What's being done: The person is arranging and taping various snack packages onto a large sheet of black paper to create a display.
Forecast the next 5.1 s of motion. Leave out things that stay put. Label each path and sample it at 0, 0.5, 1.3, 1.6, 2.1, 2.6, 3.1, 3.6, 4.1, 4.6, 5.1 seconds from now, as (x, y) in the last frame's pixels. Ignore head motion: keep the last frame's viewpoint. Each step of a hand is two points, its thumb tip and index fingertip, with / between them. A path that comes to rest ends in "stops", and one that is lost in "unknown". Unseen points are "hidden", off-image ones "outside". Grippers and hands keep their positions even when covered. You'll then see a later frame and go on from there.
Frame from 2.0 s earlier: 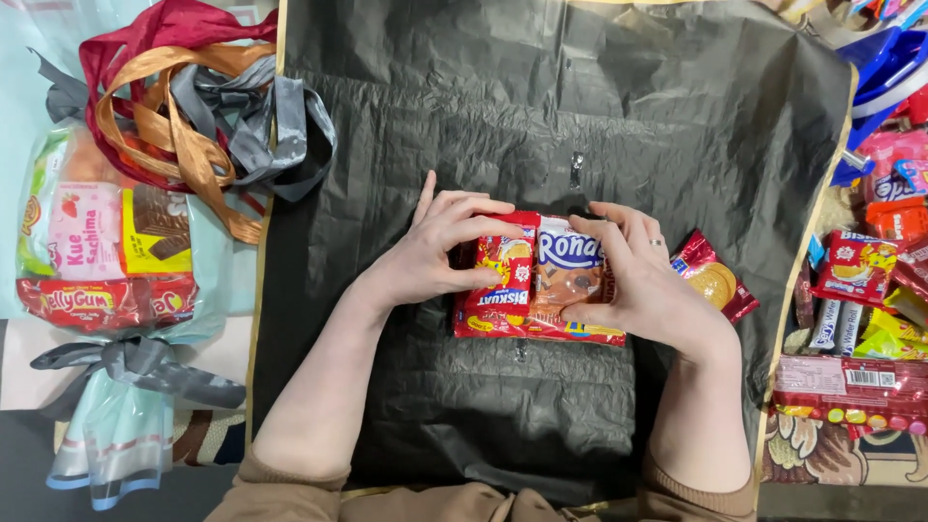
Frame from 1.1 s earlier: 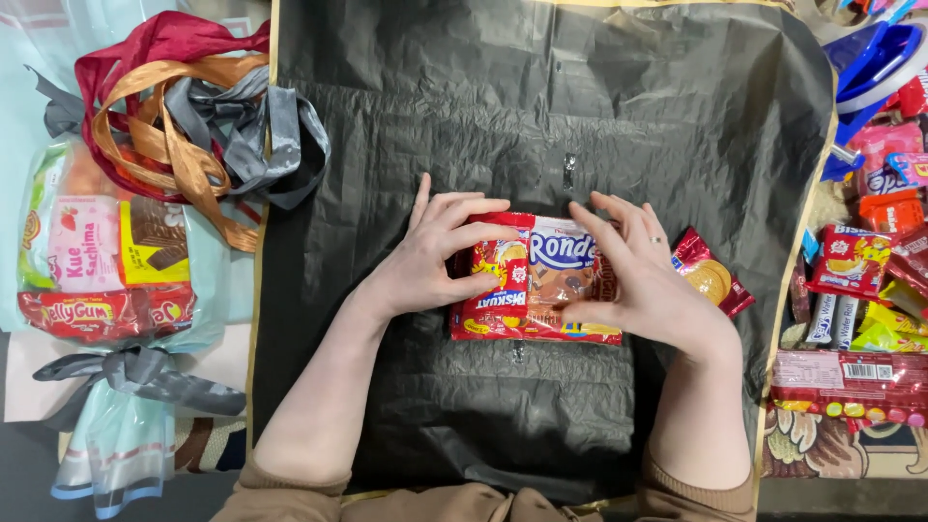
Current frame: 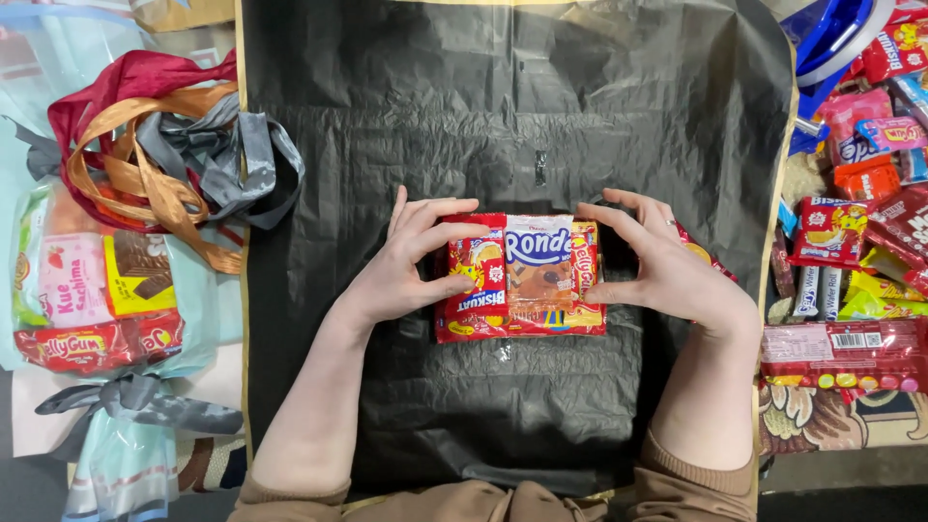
red and yellow JellyGum packet: (584, 270) (583, 276) (579, 279) (583, 269) (588, 270) (679, 264) stops
left hand: (473, 282)/(482, 234) (501, 322)/(493, 216) (493, 314)/(497, 213) (486, 292)/(473, 195) (482, 281)/(479, 211) (466, 288)/(473, 221) (471, 290)/(474, 219) (413, 214)/(426, 192) (433, 258)/(426, 246) (426, 255)/(417, 243) (430, 257)/(420, 255)
right hand: (584, 300)/(579, 213) (544, 317)/(540, 215) (536, 318)/(532, 210) (598, 264)/(597, 209) (602, 253)/(607, 232) (556, 297)/(543, 222) (547, 303)/(536, 219) (690, 174)/(681, 164) (687, 172)/(680, 167) stops

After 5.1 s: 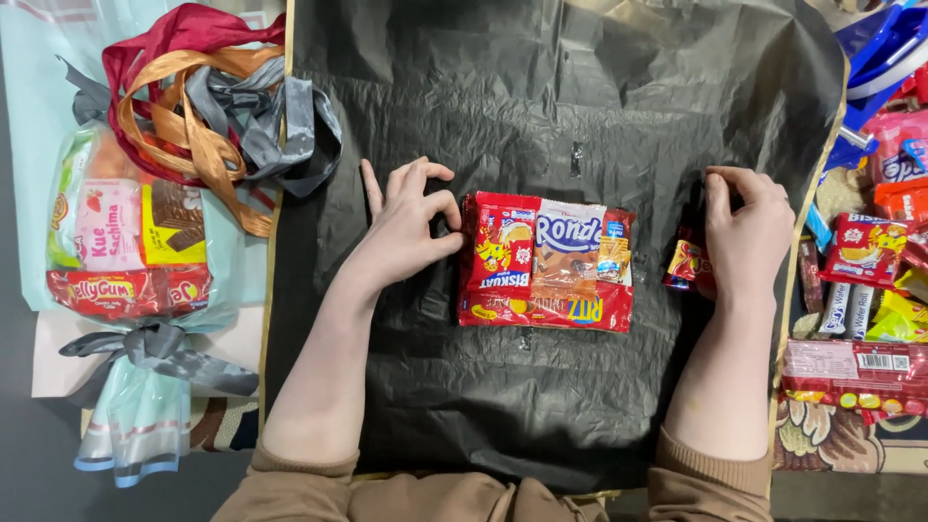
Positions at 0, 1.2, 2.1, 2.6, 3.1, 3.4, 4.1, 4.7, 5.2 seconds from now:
blue tape dispenser: (879, 80) (885, 82) (884, 86) (857, 94) (846, 88) (850, 83) (853, 80) (870, 68) (841, 99)
strip of clear tape: hidden hidden hidden (839, 214) (821, 210) (811, 211) (816, 209) (846, 191) (665, 136)
left hand: (458, 239)/(449, 236) (456, 208)/(462, 217) (677, 205)/(683, 215) (789, 146)/(799, 147) (816, 152)/(809, 130) (818, 148)/(797, 157) (854, 157)/(842, 170) (903, 130)/(899, 131) (613, 82)/(615, 58)
right hand: (717, 179)/(710, 174) (826, 171)/(848, 131) (916, 147)/(906, 169) (858, 239)/(833, 253) (812, 252)/(797, 264) (800, 262)/(791, 270) (797, 257)/(788, 263) (819, 257)/(808, 263) (717, 206)/(714, 202)

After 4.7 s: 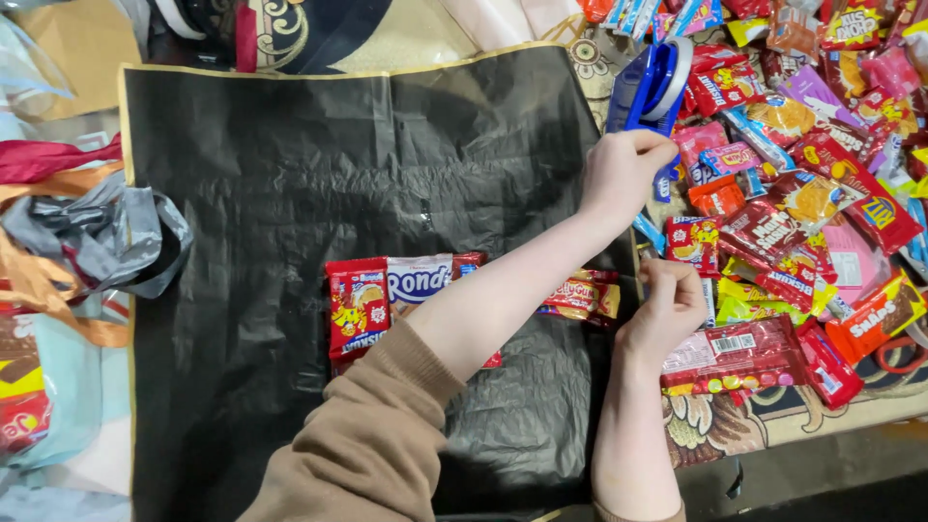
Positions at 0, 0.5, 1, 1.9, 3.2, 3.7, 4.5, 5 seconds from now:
blue tape dispenser: (648, 100) (648, 122) stops
strip of clear tape: (655, 203) (448, 195) (338, 256) (341, 269) (352, 269) (396, 282) (422, 286) (428, 294)
left hand: (678, 148)/(679, 148) (376, 162)/(375, 141) (295, 278)/(302, 275) (335, 302)/(335, 303) (308, 317)/(321, 291) (390, 334)/(370, 273) (432, 330)/(415, 259) (423, 333)/(411, 267)
right hand: (653, 263)/(646, 270) (520, 244)/(519, 241) (387, 251)/(376, 233) (352, 269)/(345, 257) (395, 276)/(386, 262) (434, 284)/(435, 276) (435, 284)/(437, 286) (443, 292)/(446, 285)

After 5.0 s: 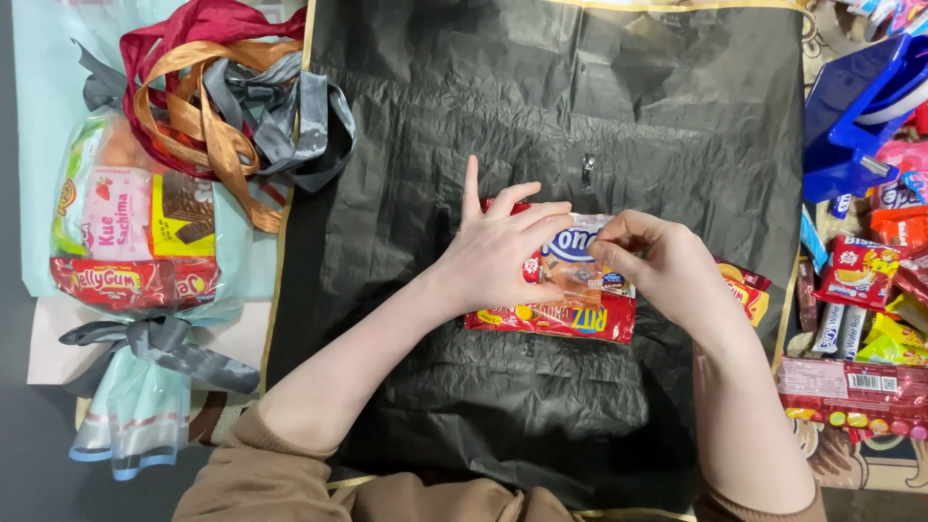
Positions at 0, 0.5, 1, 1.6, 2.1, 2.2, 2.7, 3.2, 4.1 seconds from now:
left hand: (567, 292)/(572, 223) (567, 294)/(570, 221) (565, 291)/(569, 221) (566, 292)/(569, 221) (567, 294)/(569, 222) (567, 295)/(569, 221) (513, 210)/(528, 196) (532, 237)/(552, 204) (535, 240)/(554, 209)
right hand: (593, 256)/(595, 249) (586, 259)/(601, 248) (590, 257)/(603, 254) (598, 259)/(608, 248) (612, 267)/(610, 256) (632, 266)/(624, 254) (608, 271)/(608, 264) (597, 280)/(591, 248) (608, 285)/(623, 232)

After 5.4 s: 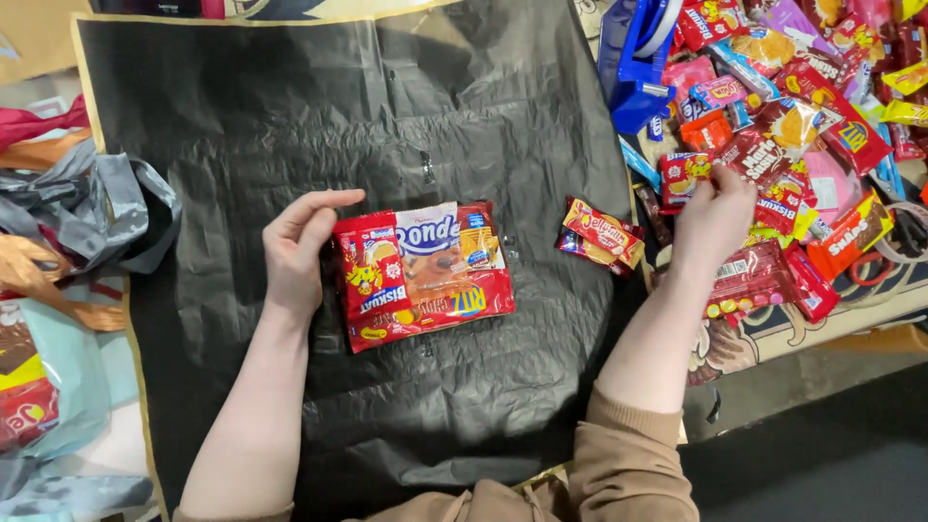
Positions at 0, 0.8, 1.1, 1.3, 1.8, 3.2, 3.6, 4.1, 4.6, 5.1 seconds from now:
red and yellow JellyGum packet: (603, 233) (592, 227) (628, 183) (527, 214) (480, 245) stops
left hand: (329, 211)/(351, 202) (375, 233)/(384, 223) (394, 256)/(408, 242) (409, 266)/(416, 261) (407, 265)/(414, 264) (406, 267)/(414, 266) (405, 267)/(413, 266) (399, 261)/(415, 262) stops
right hand: (714, 187)/(712, 168) (580, 239)/(588, 214) (634, 172)/(645, 155) (525, 208)/(533, 151) (484, 272)/(467, 203) (482, 297)/(459, 199) (489, 284)/(465, 196) (700, 172)/(692, 162) (728, 215)/(745, 197) (738, 220)/(738, 181)

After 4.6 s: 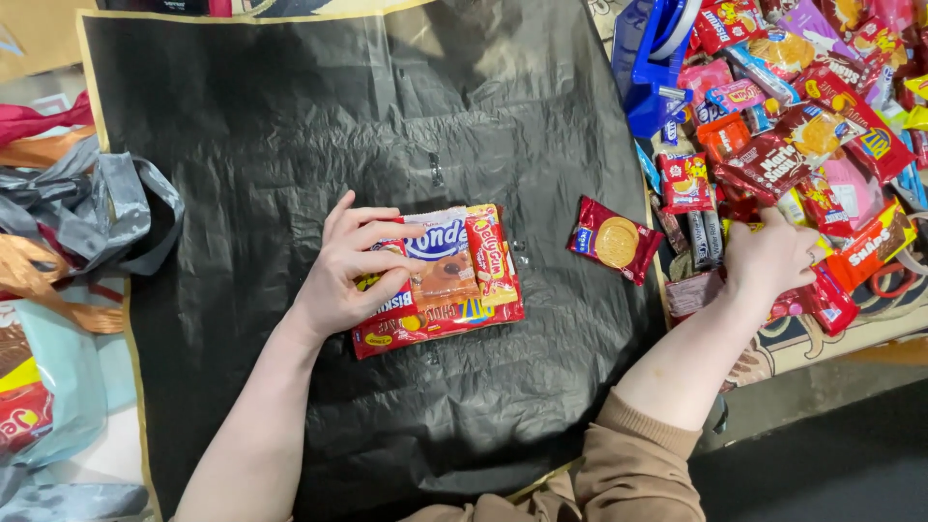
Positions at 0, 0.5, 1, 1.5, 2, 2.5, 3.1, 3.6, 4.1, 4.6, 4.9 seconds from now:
blue and pink JellyGum packet: (735, 96) (735, 96) (735, 96) (735, 96) (735, 96) (739, 85) (624, 184) (484, 248) (489, 254) stops
dark red Marie Susu packet: (790, 152) (804, 145) (825, 135) (793, 150) stops
right hand: (745, 226)/(762, 208) (755, 232)/(755, 191) (757, 240)/(781, 174) (735, 195)/(734, 180) (741, 194)/(730, 180) (701, 113)/(712, 91) (666, 170)/(676, 153) (515, 284)/(510, 207) (491, 315)/(486, 206) (490, 278)/(479, 211) (491, 279)/(483, 208)

